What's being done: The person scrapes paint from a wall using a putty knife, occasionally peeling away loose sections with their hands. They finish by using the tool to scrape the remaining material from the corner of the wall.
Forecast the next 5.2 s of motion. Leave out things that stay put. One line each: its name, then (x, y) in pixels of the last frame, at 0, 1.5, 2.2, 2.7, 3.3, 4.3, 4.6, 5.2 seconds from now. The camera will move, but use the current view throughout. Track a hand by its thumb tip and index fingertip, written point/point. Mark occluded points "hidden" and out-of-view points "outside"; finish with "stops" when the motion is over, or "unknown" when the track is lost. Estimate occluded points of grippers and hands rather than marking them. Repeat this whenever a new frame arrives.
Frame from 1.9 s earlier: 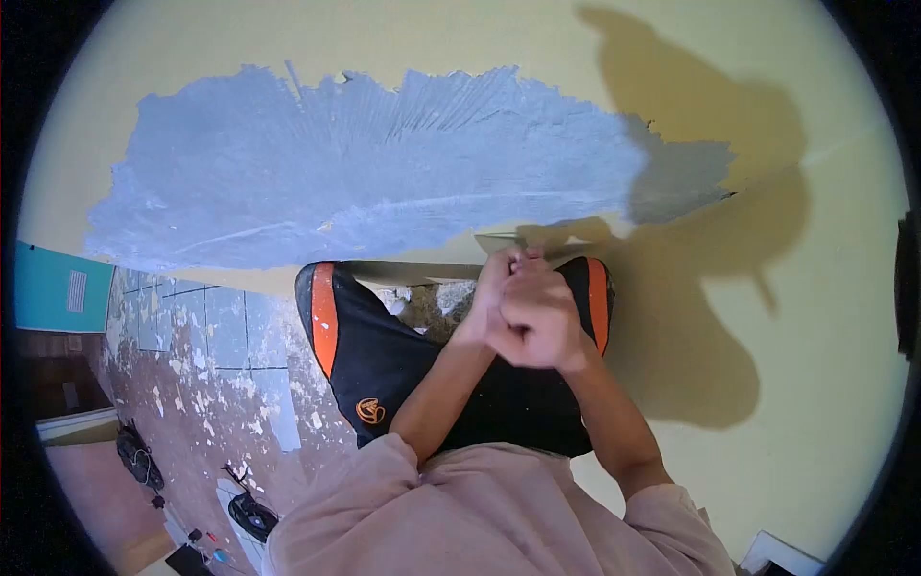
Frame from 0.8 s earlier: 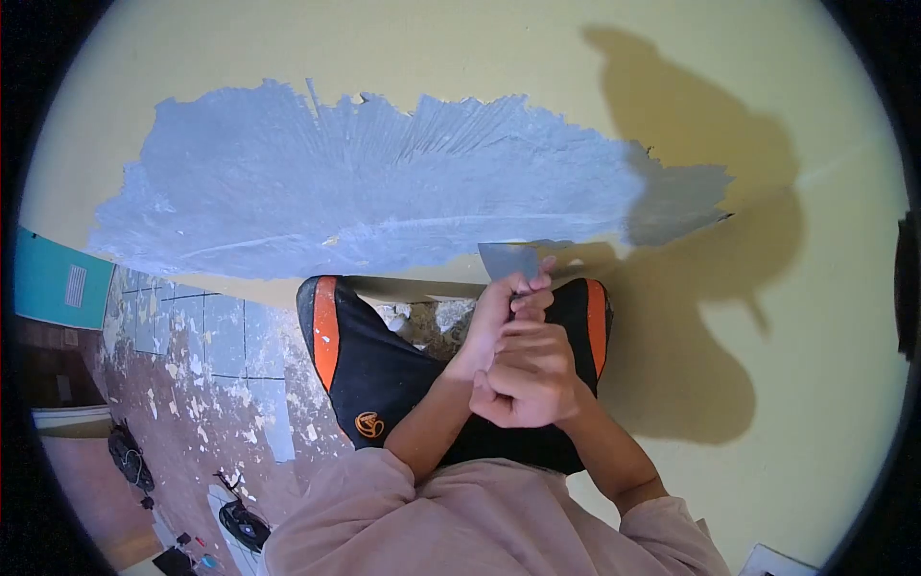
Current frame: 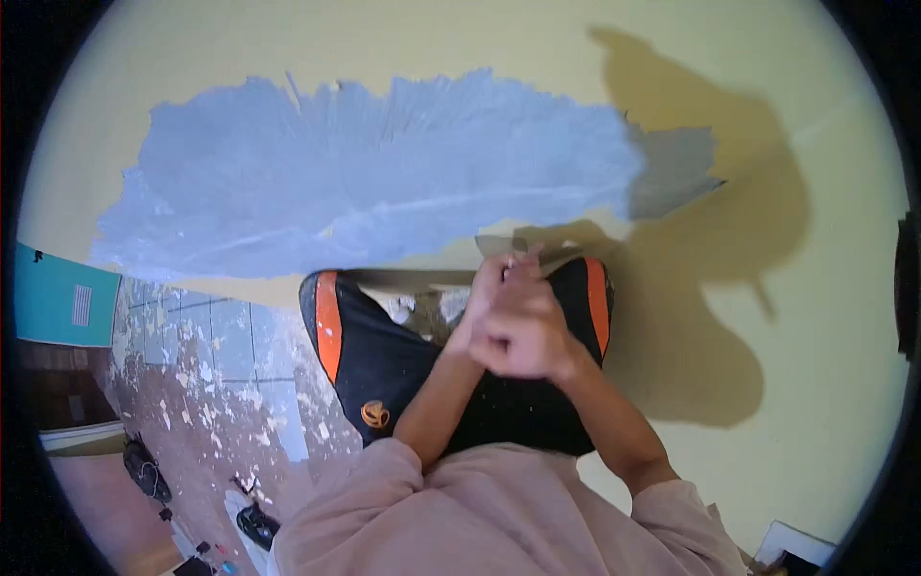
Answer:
metal putty knife with black handle: (509, 266) (516, 263) (521, 267) (526, 263) (531, 262) (552, 255) (553, 264) (574, 297)
left hand: (525, 263)/(540, 249) (530, 251)/(556, 237) (533, 255)/(559, 240) (533, 255)/(557, 241) (542, 255)/(567, 238) (561, 247)/(576, 230) (554, 245)/(558, 241) (575, 272)/(577, 265)
right hand: (482, 342)/(511, 351) (490, 342)/(515, 349) (493, 333)/(516, 343) (486, 335)/(505, 340) (498, 340)/(519, 346) (544, 352)/(573, 358) (561, 336)/(594, 339) (599, 330)/(607, 327)

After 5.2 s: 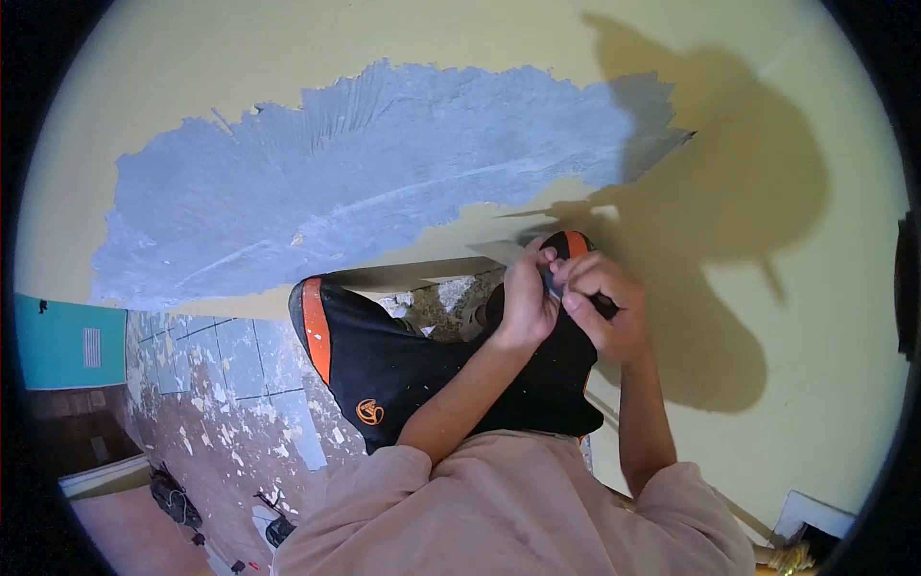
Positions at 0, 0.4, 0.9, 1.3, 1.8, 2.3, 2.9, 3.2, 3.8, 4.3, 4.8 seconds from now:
metal putty knife with black handle: (541, 272) (568, 268) (557, 225) (556, 231) (544, 225) (530, 223) (540, 226) (527, 225) (515, 228) (502, 232) (495, 236)
left hand: (544, 248)/(546, 240) (586, 253)/(585, 254) (576, 214)/(580, 213) (563, 216)/(571, 215) (563, 216)/(567, 217) (556, 215)/(558, 219) (546, 212)/(549, 214) (542, 205)/(545, 209) (535, 213)/(536, 216) (516, 214)/(521, 217) (509, 219)/(515, 226)
right hand: (565, 304)/(574, 299) (610, 294)/(609, 280) (594, 239)/(595, 231) (578, 247)/(579, 236) (575, 248)/(577, 237) (567, 244)/(567, 230) (560, 250)/(558, 238) (554, 241)/(554, 229) (539, 251)/(539, 240) (523, 253)/(521, 246) (514, 269)/(516, 260)

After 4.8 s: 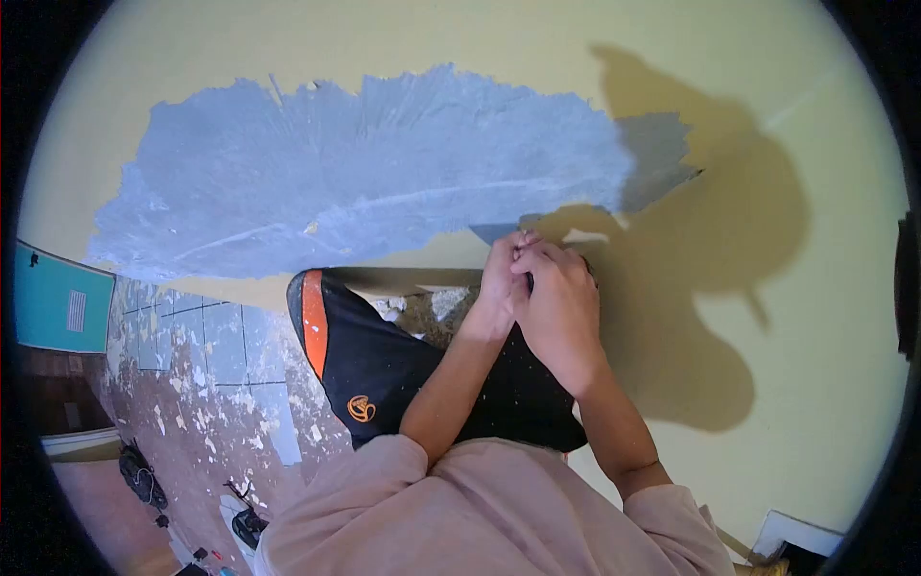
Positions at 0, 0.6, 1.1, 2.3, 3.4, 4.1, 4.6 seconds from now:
metal putty knife with black handle: (509, 248) (501, 250) (483, 249) (458, 255) (460, 255) (452, 261) (450, 264)
left hand: (522, 233)/(527, 240) (521, 240)/(525, 249) (505, 240)/(501, 250) (464, 249)/(471, 252) (478, 254)/(479, 250) (459, 249)/(471, 243) (448, 264)/(457, 259)
right hand: (527, 280)/(530, 271) (515, 285)/(517, 277) (495, 284)/(493, 281) (456, 301)/(457, 286) (455, 309)/(456, 299) (452, 296)/(453, 272) (454, 308)/(453, 297)

